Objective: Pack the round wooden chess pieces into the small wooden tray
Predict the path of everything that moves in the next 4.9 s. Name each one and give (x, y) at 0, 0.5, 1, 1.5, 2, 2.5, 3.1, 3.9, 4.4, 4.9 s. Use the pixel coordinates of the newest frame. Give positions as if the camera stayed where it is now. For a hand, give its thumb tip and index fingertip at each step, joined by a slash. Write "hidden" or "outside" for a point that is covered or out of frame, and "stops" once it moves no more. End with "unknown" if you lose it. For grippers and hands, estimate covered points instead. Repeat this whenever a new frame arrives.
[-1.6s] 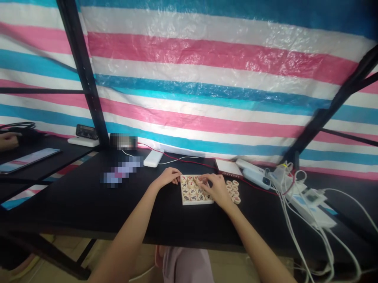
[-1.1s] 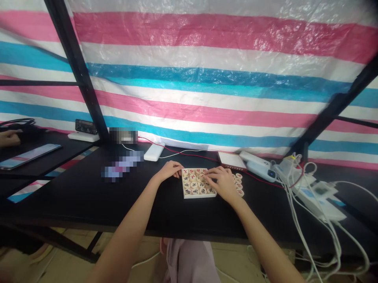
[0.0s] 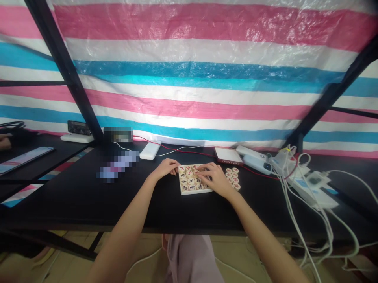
round wooden chess piece: (216, 178) (216, 178) (216, 178) (216, 178) (216, 178) (215, 173) (204, 172) stops
round wooden chess piece: (222, 182) (222, 182) (222, 182) (222, 182) (222, 182) hidden hidden hidden (226, 189) (217, 179)
right hand: (199, 176)/(195, 175) (199, 176)/(196, 174) (201, 176)/(197, 174) (201, 175)/(197, 174) (225, 171)/(226, 171) (214, 173)/(215, 173) (203, 174)/(203, 168) (209, 171)/(205, 171) (233, 200)/(227, 191) (217, 179)/(218, 180)

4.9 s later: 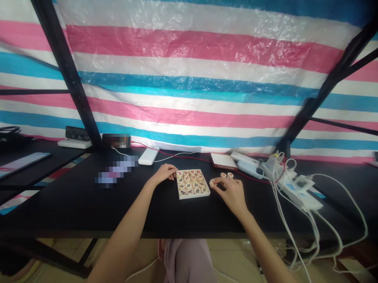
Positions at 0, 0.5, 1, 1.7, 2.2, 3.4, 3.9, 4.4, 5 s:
round wooden chess piece: (213, 183) (202, 184) stops
round wooden chess piece: hidden hidden hidden (226, 203) (197, 186) stops
round wooden chess piece: hidden hidden hidden (230, 190) (230, 190) (230, 196) (204, 189) stops
round wooden chess piece: hidden hidden hidden (224, 184) (224, 184) (224, 184) (225, 185) (225, 185) (215, 186)
right hand: (213, 183)/(214, 184) (202, 184)/(202, 186) (214, 188)/(211, 183) (227, 206)/(226, 203) (196, 184)/(197, 183) (229, 197)/(230, 199) (204, 188)/(204, 189) (226, 189)/(225, 182) (214, 187)/(216, 188)

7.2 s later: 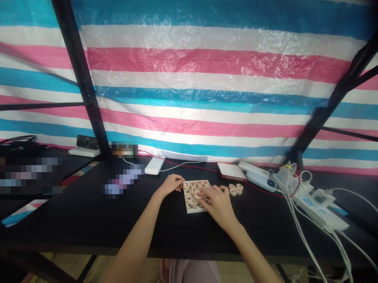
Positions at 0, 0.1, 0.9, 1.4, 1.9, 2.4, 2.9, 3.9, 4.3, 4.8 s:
round wooden chess piece: (233, 192) (233, 192) (232, 192) (228, 198) (200, 202) stops
round wooden chess piece: (232, 187) (232, 187) (232, 187) (232, 187) (232, 187) (232, 187) (232, 187) (224, 194) (194, 186) (190, 189)
right hand: (199, 196)/(201, 198) (198, 197)/(200, 200) (235, 200)/(231, 196) (230, 198)/(228, 199) (201, 205)/(203, 206) (203, 205)/(198, 202) (204, 205)/(198, 202) (224, 195)/(226, 198) (193, 186)/(195, 184) (187, 192)/(190, 193)

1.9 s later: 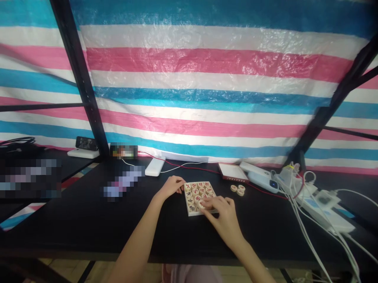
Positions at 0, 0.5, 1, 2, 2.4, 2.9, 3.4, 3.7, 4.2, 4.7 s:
round wooden chess piece: (234, 188) (234, 188) (234, 188) (227, 196) (196, 188) (191, 191) (190, 192) (189, 192) (189, 192) hidden
round wooden chess piece: (240, 192) (240, 192) (240, 192) (240, 192) (240, 192) (240, 192) (240, 192) (238, 194) (233, 199) (194, 196)
right hand: (203, 208)/(205, 209) (205, 208)/(200, 205) (206, 207)/(200, 205) (226, 197)/(229, 200) (195, 188)/(197, 186) (189, 194)/(191, 195) (191, 192)/(188, 192) (234, 189)/(231, 183) (232, 197)/(231, 194) (190, 198)/(193, 197)

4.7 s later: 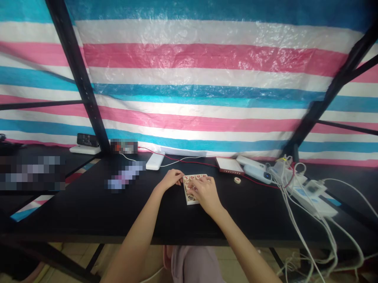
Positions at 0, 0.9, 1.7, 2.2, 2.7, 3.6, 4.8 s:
round wooden chess piece: (237, 180) (237, 180) (237, 179) (225, 185) (210, 184) (191, 195) (190, 196)
right hand: (187, 189)/(190, 187) (191, 187)/(187, 183) (241, 181)/(238, 177) (226, 186)/(227, 187) (210, 186)/(212, 186) (193, 199)/(192, 199) (221, 181)/(217, 173)

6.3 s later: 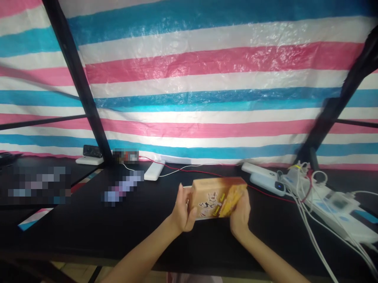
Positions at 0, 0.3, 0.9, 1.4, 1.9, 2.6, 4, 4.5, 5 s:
small square wooden tray: (190, 191) (190, 191) (190, 191) (200, 204) (206, 192) hidden hidden hidden (204, 189)
yellow-brown printed box lid: (217, 198) (208, 192) (201, 200) (197, 198) (203, 188) (204, 188) (204, 188) (207, 189) (214, 165)
left hand: (194, 213)/(176, 185) (194, 184)/(189, 168) (182, 183)/(182, 179) (188, 187)/(186, 184) (194, 177)/(192, 174) (186, 178)/(186, 177) (190, 173)/(193, 174) (190, 169)/(195, 169) (196, 175)/(196, 174)
right hand: (240, 198)/(231, 189) (226, 184)/(221, 180) (213, 189)/(211, 188) (211, 190)/(211, 186) (217, 181)/(217, 179) (225, 180)/(221, 178) (217, 180)/(214, 178) (221, 175)/(215, 169) (236, 174)/(232, 161)

